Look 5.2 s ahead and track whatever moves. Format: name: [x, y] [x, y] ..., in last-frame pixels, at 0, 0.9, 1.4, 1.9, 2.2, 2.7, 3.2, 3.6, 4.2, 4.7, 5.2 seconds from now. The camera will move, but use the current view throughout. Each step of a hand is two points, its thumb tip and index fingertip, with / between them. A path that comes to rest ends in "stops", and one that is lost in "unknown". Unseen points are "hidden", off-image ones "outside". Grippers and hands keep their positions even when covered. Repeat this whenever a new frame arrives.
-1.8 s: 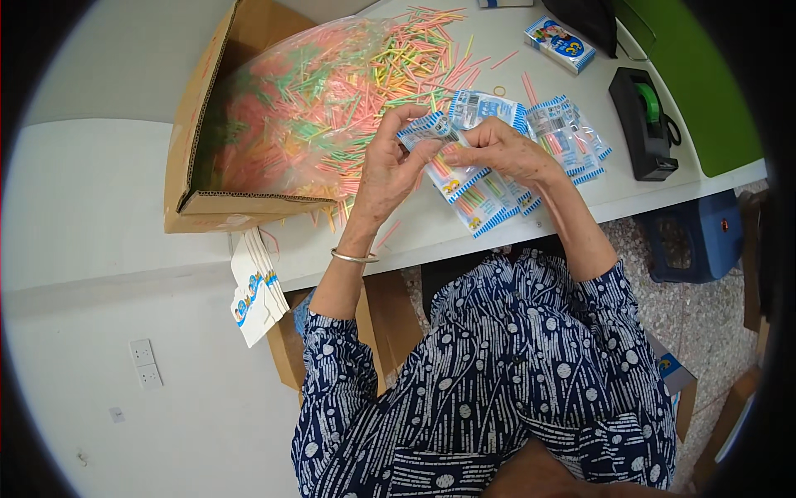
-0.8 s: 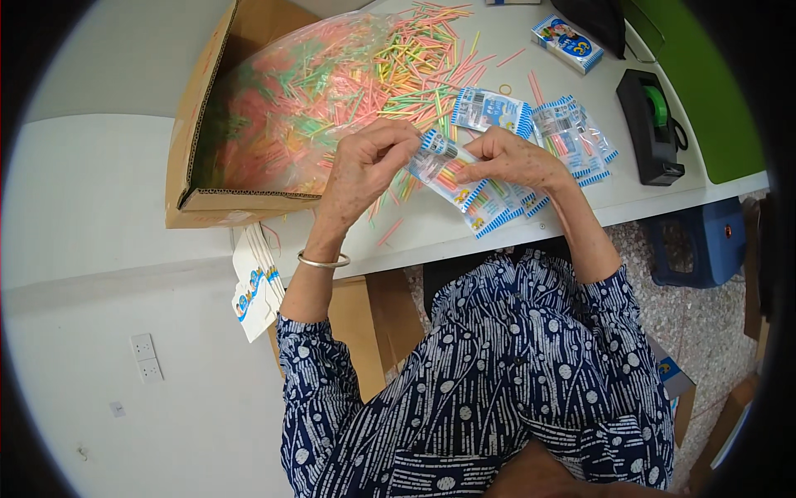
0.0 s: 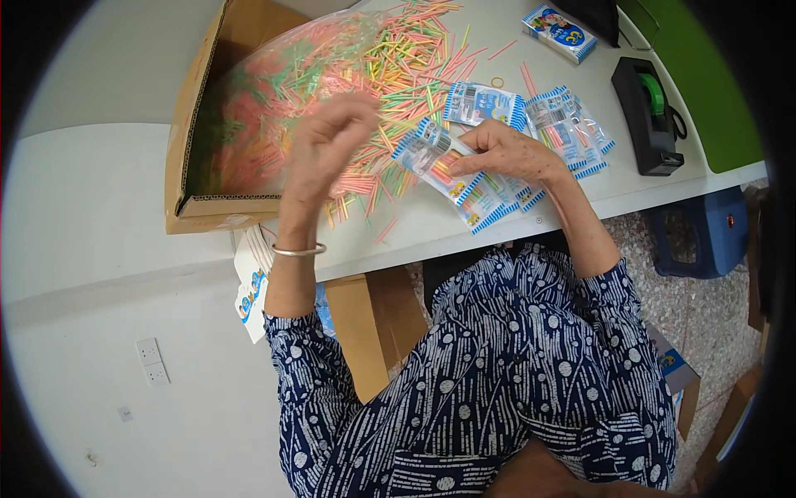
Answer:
blue-edged clear candy packet: [438, 162] [454, 189] [470, 182] [482, 177] [483, 172] [534, 143] [539, 147] [559, 160] hidden hidden hidden
stack of filled candy packets: [493, 199] [493, 199] [489, 177] [492, 172] [502, 165] [552, 144] [558, 147] [572, 145] [563, 157] [553, 158] [582, 168]
left hand: [374, 122]/[375, 118] [447, 188]/[438, 167] [466, 206]/[462, 182] [481, 192]/[445, 155] [509, 188]/[506, 167] [553, 162]/[546, 144] [556, 167]/[537, 137] [582, 180]/[527, 113] [567, 197]/[524, 117] [560, 191]/[536, 96] [556, 190]/[558, 158]
right hand: [450, 174]/[452, 176] [513, 126]/[512, 116] [488, 168]/[508, 142] [497, 180]/[510, 139] [514, 174]/[523, 121] [569, 122]/[579, 104] [555, 144]/[572, 122] [579, 164]/[580, 110] [559, 221]/[559, 124] [547, 197]/[549, 135] [570, 190]/[566, 150]

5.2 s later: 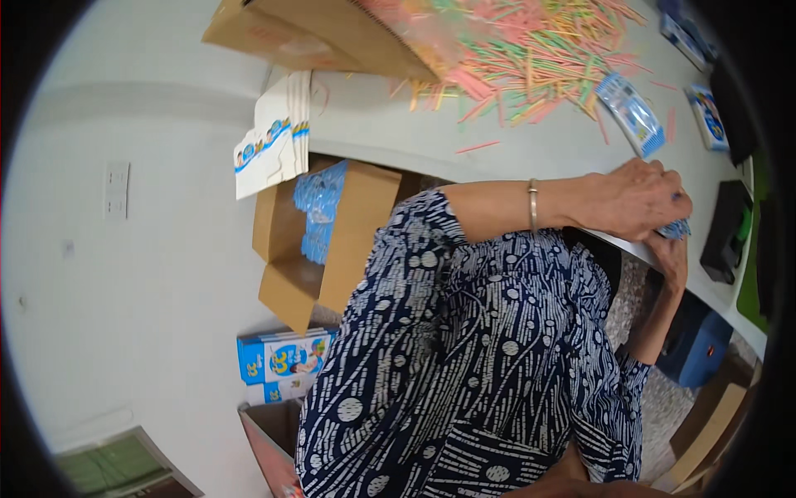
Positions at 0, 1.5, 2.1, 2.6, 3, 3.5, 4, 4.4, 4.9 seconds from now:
stack of filled candy packets: [672, 222] [288, 228] [301, 226] [313, 210] stops
blue-edged clear candy packet: [631, 115] [631, 115] [631, 115] [631, 115] [631, 115] [635, 111] [622, 124] [577, 146] [567, 123]
left hand: [654, 224]/[674, 203] [322, 220]/[307, 215] [318, 221]/[301, 213] [326, 215]/[307, 206] [322, 226]/[309, 217] [523, 169]/[526, 136] [609, 118]/[603, 110] [562, 118]/[560, 118] [548, 105]/[545, 105]
right hand: [642, 228]/[655, 195] [677, 194]/[697, 167] [680, 194]/[696, 167] [682, 200]/[701, 175] [658, 140]/[677, 133] [647, 116]/[652, 108] [633, 142]/[638, 120] [615, 140]/[611, 129] [610, 143]/[610, 137]

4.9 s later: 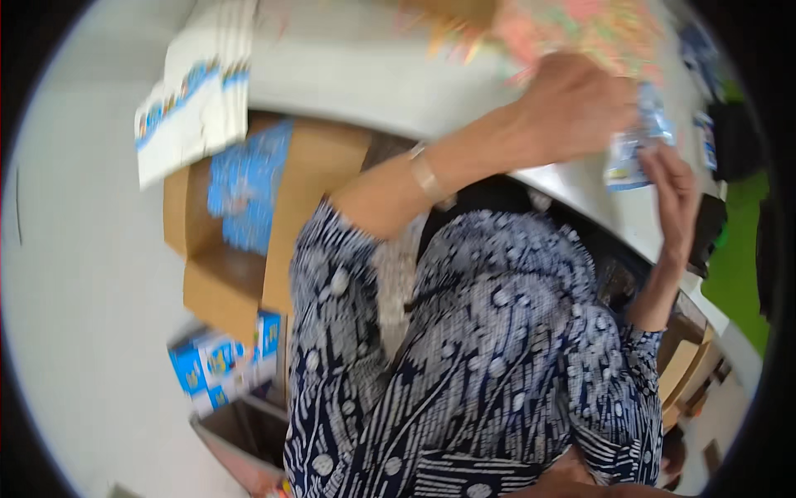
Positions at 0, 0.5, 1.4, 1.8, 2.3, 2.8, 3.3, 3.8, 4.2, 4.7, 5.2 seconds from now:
blue-edged clear candy packet: [638, 139] [662, 194] [680, 163] [684, 107] [661, 79] [685, 89] [704, 132] [669, 135] [671, 149] [671, 156] [691, 160]
bunch of colorful candy sticks: hidden hidden [616, 27] [661, 44] [649, 75] [628, 46] [637, 71] [703, 69] [716, 108] [695, 134] [671, 157]
left hand: [626, 115]/[616, 110] [601, 105]/[610, 80] [598, 50]/[597, 41] [650, 43]/[642, 49] [636, 49]/[633, 54] [618, 47]/[611, 49] [628, 69]/[618, 63] [682, 31]/[679, 47] [700, 86]/[686, 91] [677, 112]/[670, 99] [663, 129]/[666, 104]
right hand: [648, 159]/[645, 150] [662, 199]/[653, 200] [672, 162]/[661, 168] [664, 105]/[654, 96] [639, 71]/[632, 57] [667, 88]/[658, 73] [686, 129]/[676, 118] [650, 129]/[645, 149] [648, 138]/[640, 155] [649, 143]/[633, 126] [653, 145]/[637, 134]

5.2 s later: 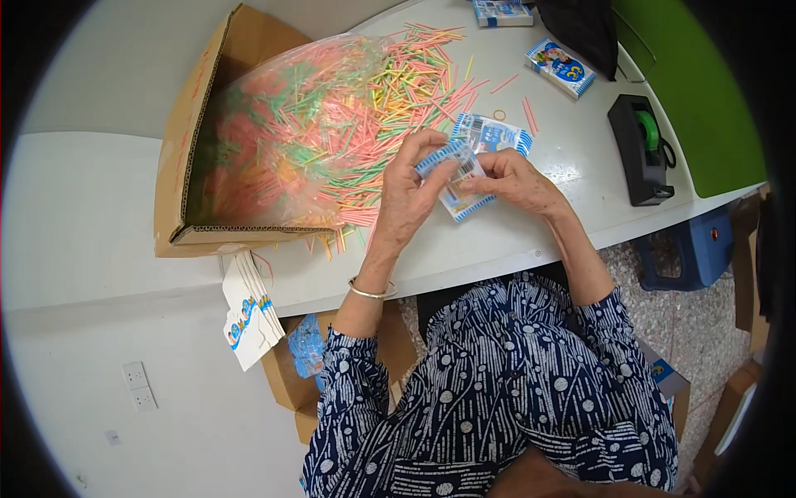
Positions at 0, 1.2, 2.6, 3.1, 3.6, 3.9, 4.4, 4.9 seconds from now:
blue-edged clear candy packet: [456, 181] [555, 187] [565, 192] stops
blue-edged clear candy packet: [494, 136] [494, 136] [469, 206] [483, 174] [490, 155] [465, 116] [432, 105] [439, 97]
bunch of colorful candy sticks: [459, 189] [556, 193] [563, 192] stops
bunch of colorful candy sticks: hidden hidden hidden hidden [378, 119] [366, 114] [397, 126] [392, 131]
left hand: [453, 166]/[442, 141] [461, 175]/[439, 137] [450, 196]/[448, 190] [403, 157]/[393, 148] [399, 141]/[395, 132] [386, 120]/[385, 115] [401, 111]/[415, 103] [390, 112]/[403, 110]
right hand: [465, 183]/[459, 183] [554, 177]/[566, 158] [478, 198]/[483, 194] [497, 172]/[499, 172] [501, 154]/[502, 162] [472, 123]/[466, 133] [433, 105]/[423, 102] [445, 100]/[436, 96]

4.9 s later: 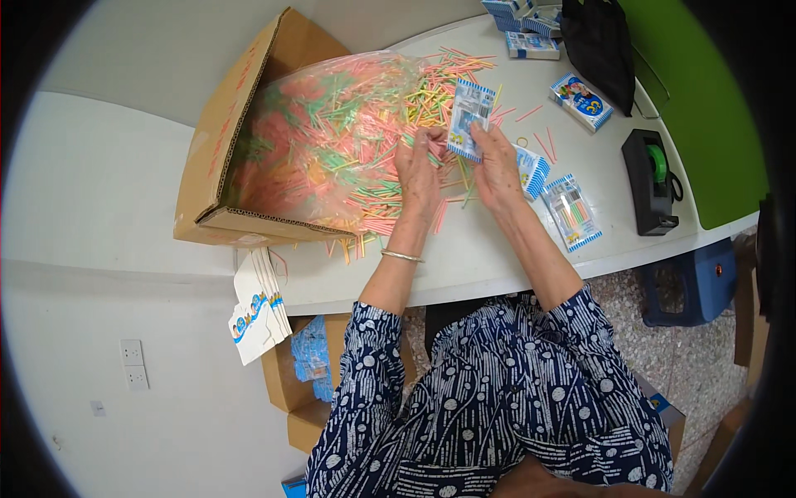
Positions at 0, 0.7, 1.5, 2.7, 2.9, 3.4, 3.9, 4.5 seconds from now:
blue-edged clear candy packet: [470, 120] [465, 186] [484, 198] [580, 209] stops
blue-edged clear candy packet: [530, 172] [530, 172] [530, 172] [530, 172] [515, 156] [500, 179] [478, 204] [491, 193]
bunch of colorful candy sticks: [423, 147] [411, 132] [486, 203] hidden hidden hidden hidden hidden
left hand: [423, 129]/[435, 128] [407, 111]/[430, 117] [476, 183]/[470, 153] [472, 185]/[471, 169] [468, 172]/[465, 157] [475, 177]/[477, 165] [464, 182]/[459, 186] [443, 234]/[405, 220]
right hand: [475, 123]/[467, 118] [478, 186]/[477, 193] [489, 184]/[483, 188] [518, 163]/[523, 148] [521, 156]/[522, 144] [497, 186]/[506, 173] [495, 190]/[513, 193] [515, 184]/[524, 195]

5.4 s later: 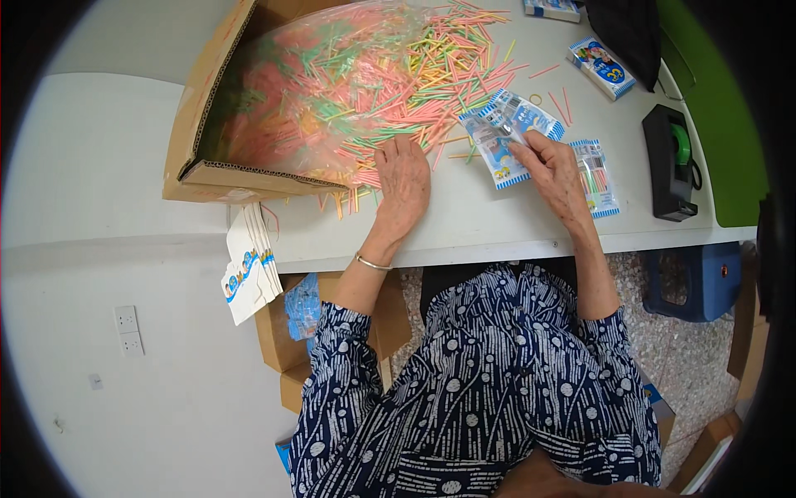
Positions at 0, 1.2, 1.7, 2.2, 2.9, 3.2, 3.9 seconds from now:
blue-edged clear candy packet: [498, 147] [462, 103] [453, 156] [455, 170] [448, 160] stops
bunch of colorful candy sticks: [399, 142] [423, 124] [386, 104] [417, 126] [459, 167] [462, 171] [468, 162]
left hand: [415, 161]/[412, 151] [431, 111]/[438, 110] [370, 79]/[412, 86] [425, 115]/[445, 121] [446, 148]/[441, 118] [457, 150]/[451, 117] [389, 199]/[386, 194]
right hand: [513, 145]/[525, 160] [475, 108]/[465, 99] [473, 157]/[473, 169] [474, 171]/[470, 182] [469, 160]/[458, 162] [465, 168]/[456, 166] [466, 164]/[461, 163]

